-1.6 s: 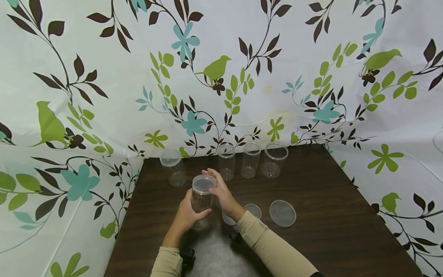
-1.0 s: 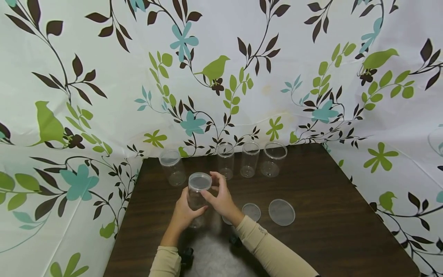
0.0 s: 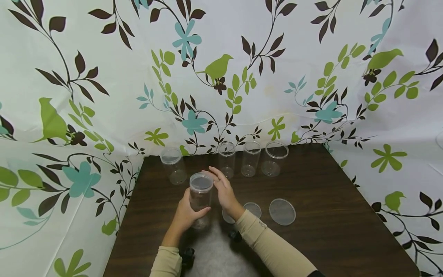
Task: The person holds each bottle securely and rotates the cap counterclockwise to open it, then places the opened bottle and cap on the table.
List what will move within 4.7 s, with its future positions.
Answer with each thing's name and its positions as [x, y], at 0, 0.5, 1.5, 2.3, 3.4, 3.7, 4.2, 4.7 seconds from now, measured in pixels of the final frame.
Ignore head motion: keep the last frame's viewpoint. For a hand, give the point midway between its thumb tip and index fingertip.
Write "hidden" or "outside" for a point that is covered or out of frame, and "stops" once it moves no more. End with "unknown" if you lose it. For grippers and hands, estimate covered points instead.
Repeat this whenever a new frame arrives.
slim clear plastic jar: [201, 201] [199, 201] [200, 204] [194, 201] [186, 187] [188, 184] [194, 179] [202, 173]
small translucent screw lid: [201, 182] [200, 183] [203, 187] [211, 178] [210, 196] [205, 216] [207, 220] [207, 220]
left hand: [200, 200] [197, 201] [200, 204] [192, 200] [180, 189] [183, 186] [190, 181] [197, 174]
right hand: [209, 175] [207, 184] [202, 187] [211, 178] [205, 197] [202, 216] [203, 223] [203, 223]

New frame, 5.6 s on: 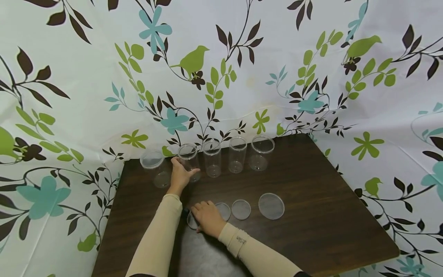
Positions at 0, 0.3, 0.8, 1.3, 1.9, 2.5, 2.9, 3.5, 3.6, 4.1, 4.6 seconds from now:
wider clear plastic jar: [158, 172] [158, 172] [158, 172] [158, 172] [158, 172] [154, 165] [153, 168] [154, 183] [155, 185] [178, 197] [182, 203]
medium translucent screw lid: [152, 158] [152, 158] [152, 158] [152, 158] [152, 158] [149, 153] [149, 155] [150, 167] [151, 168] [183, 184] [185, 187]
left hand: [186, 165] [187, 164] [186, 169] [169, 184] [151, 181] [147, 166] [147, 167] [149, 181] [150, 185] [174, 201] [180, 204]
right hand: [191, 224] [191, 224] [191, 224] [190, 225] [190, 224] [190, 224] [190, 224] [188, 223] [186, 220] [185, 181] [181, 184]

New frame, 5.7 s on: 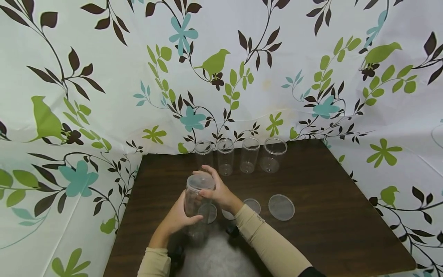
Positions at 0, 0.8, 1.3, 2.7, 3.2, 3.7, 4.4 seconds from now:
wider clear plastic jar: [197, 205] [195, 198] [196, 208] [193, 206] [192, 206] [188, 200] [192, 198]
medium translucent screw lid: [201, 182] [200, 181] [199, 186] [197, 186] [195, 185] [190, 182] [195, 180]
left hand: [195, 204] [193, 199] [196, 208] [192, 206] [190, 205] [185, 201] [189, 200]

